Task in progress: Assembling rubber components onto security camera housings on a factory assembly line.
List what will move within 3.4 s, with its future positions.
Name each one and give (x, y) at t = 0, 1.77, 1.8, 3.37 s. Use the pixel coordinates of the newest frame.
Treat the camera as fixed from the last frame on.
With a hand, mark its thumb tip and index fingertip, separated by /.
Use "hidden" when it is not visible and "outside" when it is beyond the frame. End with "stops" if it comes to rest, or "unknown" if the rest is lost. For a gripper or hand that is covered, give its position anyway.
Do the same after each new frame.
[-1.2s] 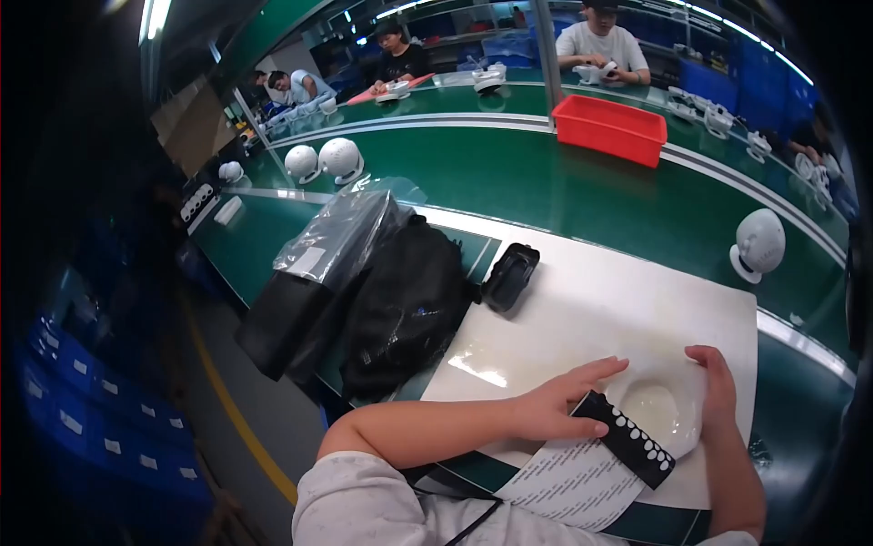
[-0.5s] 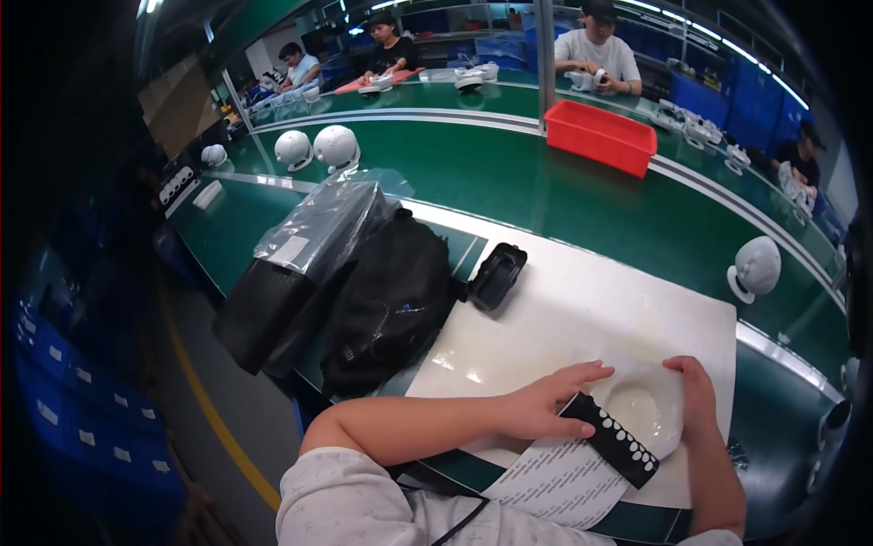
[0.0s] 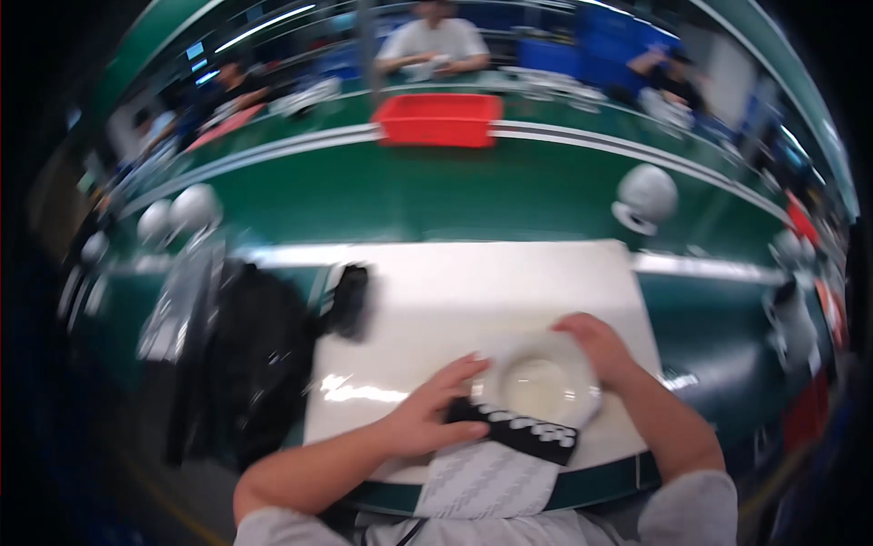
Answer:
left hand: (479, 434)/(479, 408) (473, 447)/(477, 432) stops

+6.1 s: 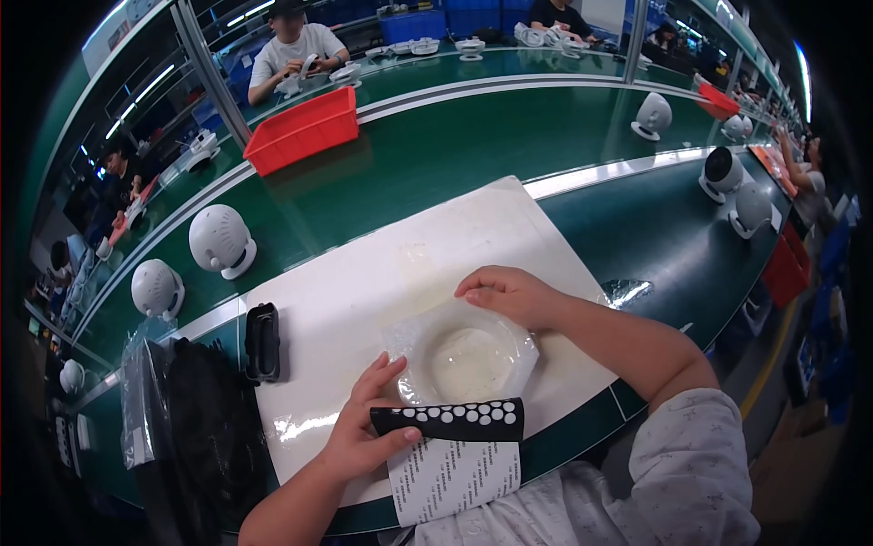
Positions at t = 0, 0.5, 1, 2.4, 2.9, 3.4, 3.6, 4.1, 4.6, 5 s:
black rubber pad sheet with white backing: (450, 426) (449, 426) (448, 428) (448, 421) (437, 441) (434, 454) (436, 449) (454, 459) (456, 456) (455, 445)
white security camera housing: (221, 240) (221, 240) (221, 240) (221, 240) (221, 240) (301, 196) (329, 269) (447, 378) (468, 351) (468, 351)
left hand: (417, 437)/(416, 417) (415, 437)/(415, 418) (416, 439)/(415, 420) (419, 428)/(413, 409) (416, 448)/(405, 434) (422, 468)/(432, 432) (425, 466)/(439, 433) (431, 478)/(440, 445) (435, 475)/(429, 441) (429, 458)/(417, 451)

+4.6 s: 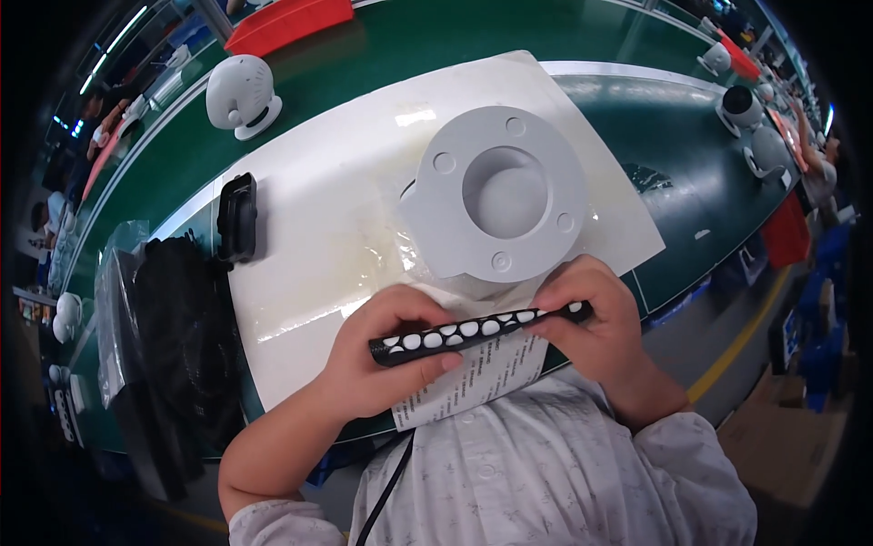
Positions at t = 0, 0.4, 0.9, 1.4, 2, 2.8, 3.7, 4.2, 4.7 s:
black rubber pad sheet with white backing: (477, 336) (474, 322) (477, 326) (469, 336) (492, 337) (489, 340) (490, 349) (494, 348) (477, 354)
white security camera housing: (494, 195) (494, 195) (494, 195) (494, 195) (508, 195) (492, 200) (505, 191) (514, 191) (506, 183)
left hand: (450, 362)/(443, 315) (442, 340)/(425, 330) (447, 346)/(433, 332) (450, 351)/(447, 330) (438, 349)/(459, 331) (441, 360)/(465, 337) (451, 370)/(468, 347) (461, 370)/(466, 343) (462, 366)/(457, 348)
right hand: (527, 334)/(537, 299) (548, 317)/(544, 287) (544, 318)/(553, 305) (526, 334)/(529, 312) (557, 112)/outside (492, 153)/(458, 30) (531, 270)/(548, 260) (551, 277)/(552, 256) (523, 362)/(525, 345)

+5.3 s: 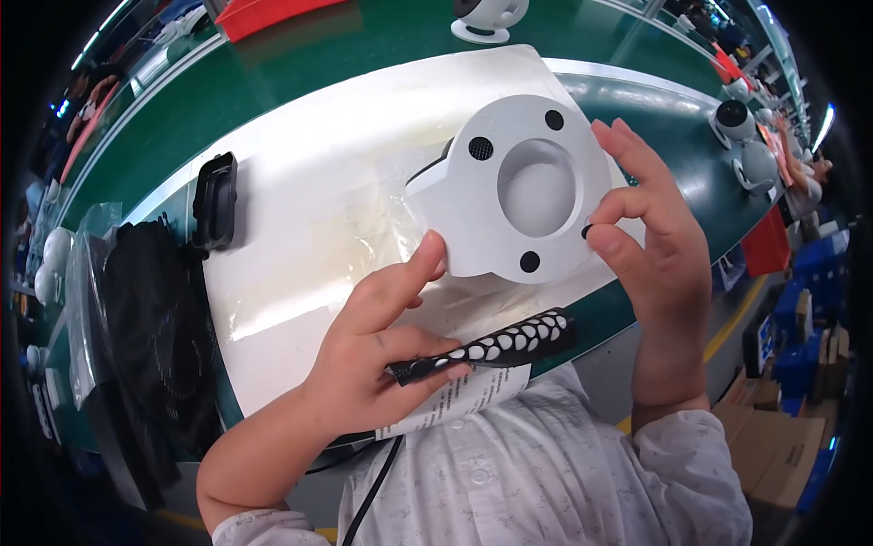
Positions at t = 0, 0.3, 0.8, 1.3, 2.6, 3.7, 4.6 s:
white security camera housing: (518, 188) (519, 189) (523, 189) (524, 193) (583, 18) (632, 17) (632, 17)
left hand: (456, 368)/(448, 349) (454, 368)/(446, 346) (455, 372)/(449, 347) (442, 370)/(449, 349) (455, 375)/(454, 347) (449, 365)/(441, 343) (450, 358)/(422, 357)
right hand: (595, 232)/(603, 224) (600, 237)/(608, 227) (604, 231)/(610, 226) (603, 267)/(622, 243) (554, 46)/(563, 42) (544, 382)/(555, 331) (521, 360)/(536, 315)

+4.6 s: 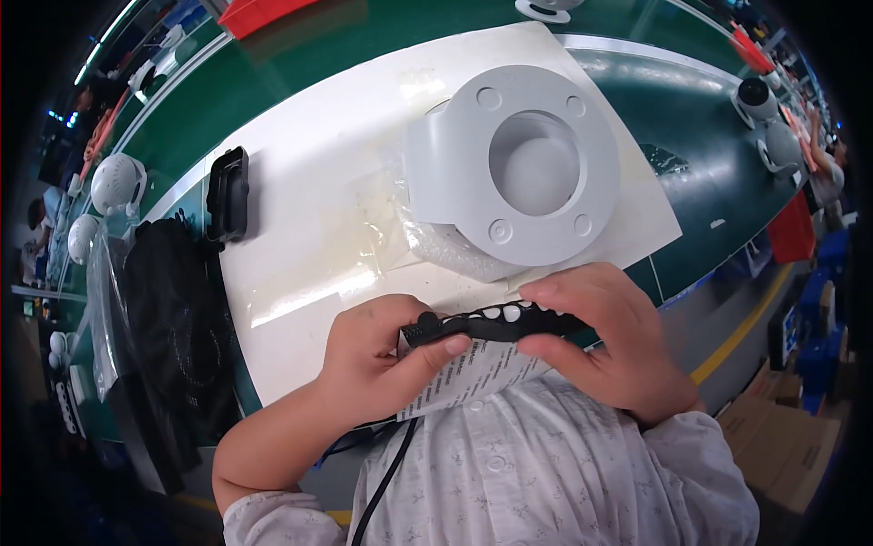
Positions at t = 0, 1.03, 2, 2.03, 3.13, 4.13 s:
black rubber pad sheet with white backing: (488, 328) (470, 327) (498, 336) (497, 333) (484, 332) (486, 341)
left hand: (460, 344)/(432, 343) (464, 346)/(437, 348) (448, 358)/(437, 346) (447, 355)/(430, 347) (442, 356)/(423, 336) (459, 358)/(440, 339)
right hand: (532, 347)/(544, 299) (505, 337)/(507, 315) (598, 141)/(675, 18) (593, 113)/outside (502, 130)/(454, 28) (508, 290)/(518, 258)

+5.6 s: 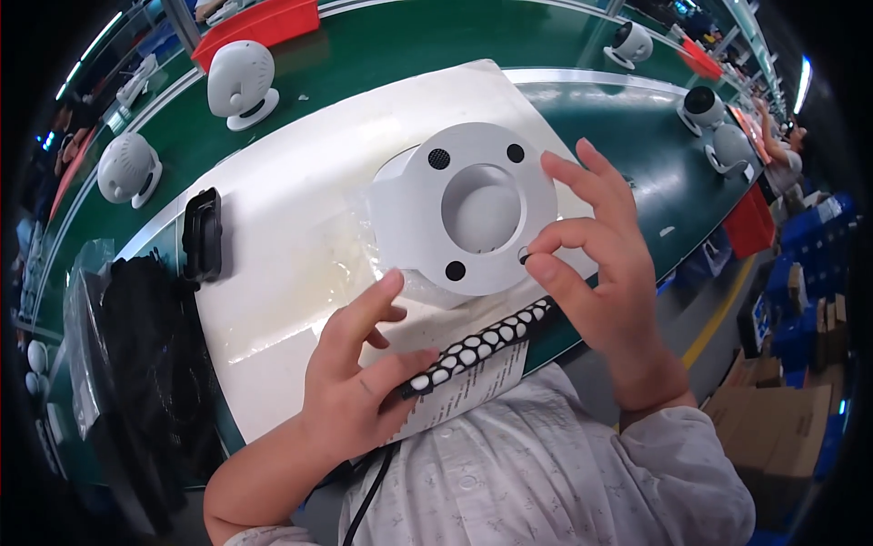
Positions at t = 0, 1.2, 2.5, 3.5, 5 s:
black rubber pad sheet with white backing: (472, 354) (454, 359) (421, 358) (441, 353) (395, 368)
white security camera housing: (468, 210) (457, 18) (378, 12) stops
white security camera housing: (241, 82) (241, 82) (354, 93) (436, 212) (436, 212)
left hand: (402, 372)/(430, 350) (410, 382)/(416, 353) (387, 377)/(390, 354) (399, 376)/(398, 354) (418, 405)/(386, 386)
right hand: (540, 258)/(542, 249) (460, 57)/(454, 45) (394, 71)/(401, 48) outside (432, 369)/(416, 358)

